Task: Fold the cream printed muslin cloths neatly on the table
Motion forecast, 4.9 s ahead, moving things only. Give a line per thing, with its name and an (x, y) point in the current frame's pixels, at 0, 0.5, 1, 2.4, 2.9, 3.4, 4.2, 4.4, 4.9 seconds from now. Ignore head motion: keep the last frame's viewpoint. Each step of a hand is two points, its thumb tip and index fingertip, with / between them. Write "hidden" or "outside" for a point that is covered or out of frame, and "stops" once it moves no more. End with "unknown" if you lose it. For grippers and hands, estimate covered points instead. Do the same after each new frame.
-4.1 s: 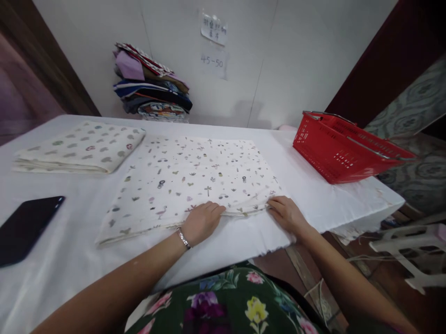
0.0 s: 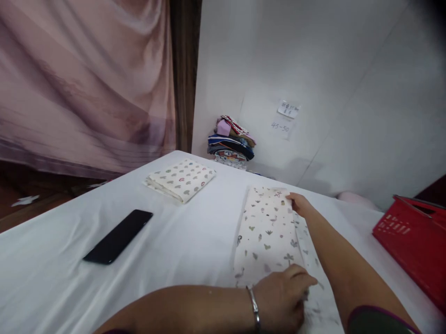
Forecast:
cream muslin cloth with small mixed prints: (273, 237) (278, 247) (293, 243) (306, 254) (305, 252) (306, 255) (310, 257) (307, 258) (304, 255)
left hand: (301, 313)/(322, 284) (304, 327)/(302, 306) outside (296, 277)/(301, 272) (286, 331)/(285, 291) (288, 318)/(290, 292) (282, 314)/(291, 296) (279, 319)/(290, 299) (289, 324)/(291, 316)
right hand: (285, 198)/(284, 195) (291, 210)/(290, 212) (313, 208)/(312, 209) (345, 268)/(342, 258) outside/(381, 331) outside/(379, 319) (395, 327)/(385, 312) outside/(377, 328) (368, 319)/(362, 299)

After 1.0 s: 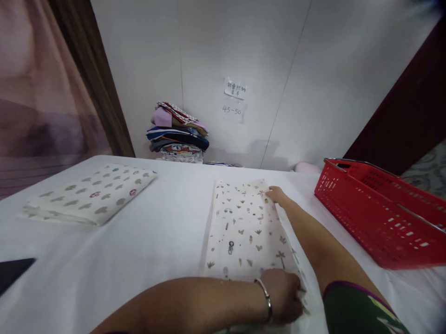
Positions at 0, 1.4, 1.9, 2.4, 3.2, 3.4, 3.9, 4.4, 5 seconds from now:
cream muslin cloth with small mixed prints: (247, 230) (255, 240) (253, 239) (254, 242) (256, 243) (254, 245) (251, 244) (252, 237) (248, 240)
left hand: (302, 312)/(299, 301) (234, 277)/(241, 268) outside/(227, 294) (231, 323)/(234, 292) (226, 321)/(235, 296) (221, 330)/(234, 300) outside/(230, 322) (242, 305)/(240, 277) (234, 272)/(236, 253)
right hand: (265, 189)/(265, 190) (291, 239)/(290, 229) (319, 298)/(317, 285) (320, 290)/(315, 275) (324, 281)/(319, 268) (320, 298)/(315, 284) (307, 281)/(304, 262) (284, 244)/(288, 244) (284, 238)/(288, 228)

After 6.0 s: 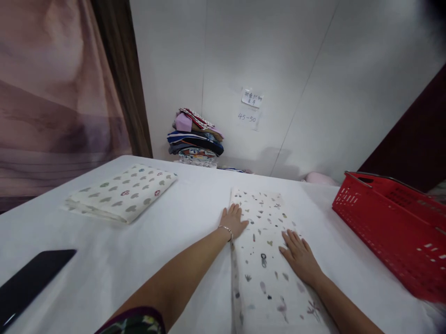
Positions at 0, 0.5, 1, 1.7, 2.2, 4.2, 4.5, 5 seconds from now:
cream muslin cloth with small mixed prints: (267, 249) (267, 249) (267, 249) (273, 248) (257, 279) (200, 249) (204, 253) (202, 249)
left hand: (247, 220)/(241, 209) (248, 211)/(242, 201) (239, 214)/(239, 205) (242, 315)/(266, 307) outside unknown
right hand: (283, 249)/(283, 234) (270, 209)/(276, 202) (283, 216)/(285, 210) (337, 310)/(339, 290) outside/(322, 333) (289, 228)/(288, 234) (287, 237)/(291, 246) (281, 242)/(289, 247)

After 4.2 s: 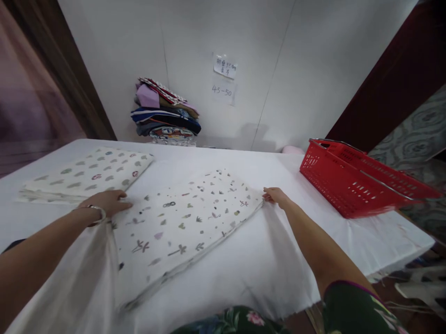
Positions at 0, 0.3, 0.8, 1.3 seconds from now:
right hand: (263, 189)/(263, 194) (261, 195)/(265, 201) (257, 200)/(264, 202) (257, 205)/(263, 206)

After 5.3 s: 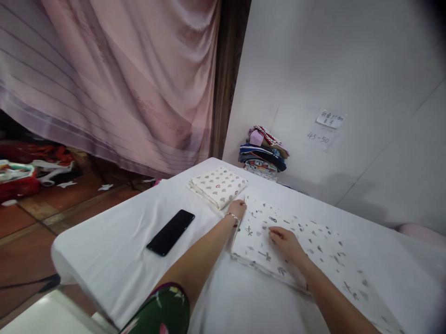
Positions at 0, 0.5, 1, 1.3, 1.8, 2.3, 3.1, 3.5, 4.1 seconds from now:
cream muslin cloth with small mixed prints: (307, 249) (291, 242) (288, 245) (287, 244) (287, 244) (288, 246) (289, 245) (288, 245) (290, 242)
left hand: (245, 207)/(246, 205) (242, 199)/(244, 195) (241, 198)/(242, 193) (245, 199)/(246, 196) (248, 202)/(248, 204) (245, 205)/(246, 206) (248, 197)/(248, 202) (247, 194)/(247, 200) (245, 184)/(247, 191)
right hand: (272, 233)/(268, 231) (250, 198)/(250, 199) (249, 198)/(250, 199) (250, 197)/(251, 197) (250, 197)/(251, 198) (253, 200)/(252, 196) (253, 200)/(251, 195) (249, 200)/(250, 197) (246, 206)/(247, 199)

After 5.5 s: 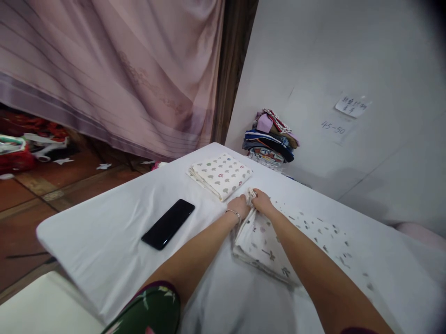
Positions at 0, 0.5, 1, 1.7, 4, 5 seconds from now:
cream muslin cloth with small mixed prints: (303, 243) (304, 244) (308, 249) (308, 254) (298, 247) (306, 253)
left hand: (249, 207)/(245, 203) (248, 206)/(247, 203) (252, 211)/(244, 220) (242, 233)/(239, 239) (253, 196)/(246, 199) (248, 225)/(237, 226)
right hand: (255, 201)/(250, 193) (253, 199)/(251, 196) (255, 214)/(249, 206) (244, 236)/(241, 223) (327, 268)/(323, 256) (327, 264)/(325, 253)

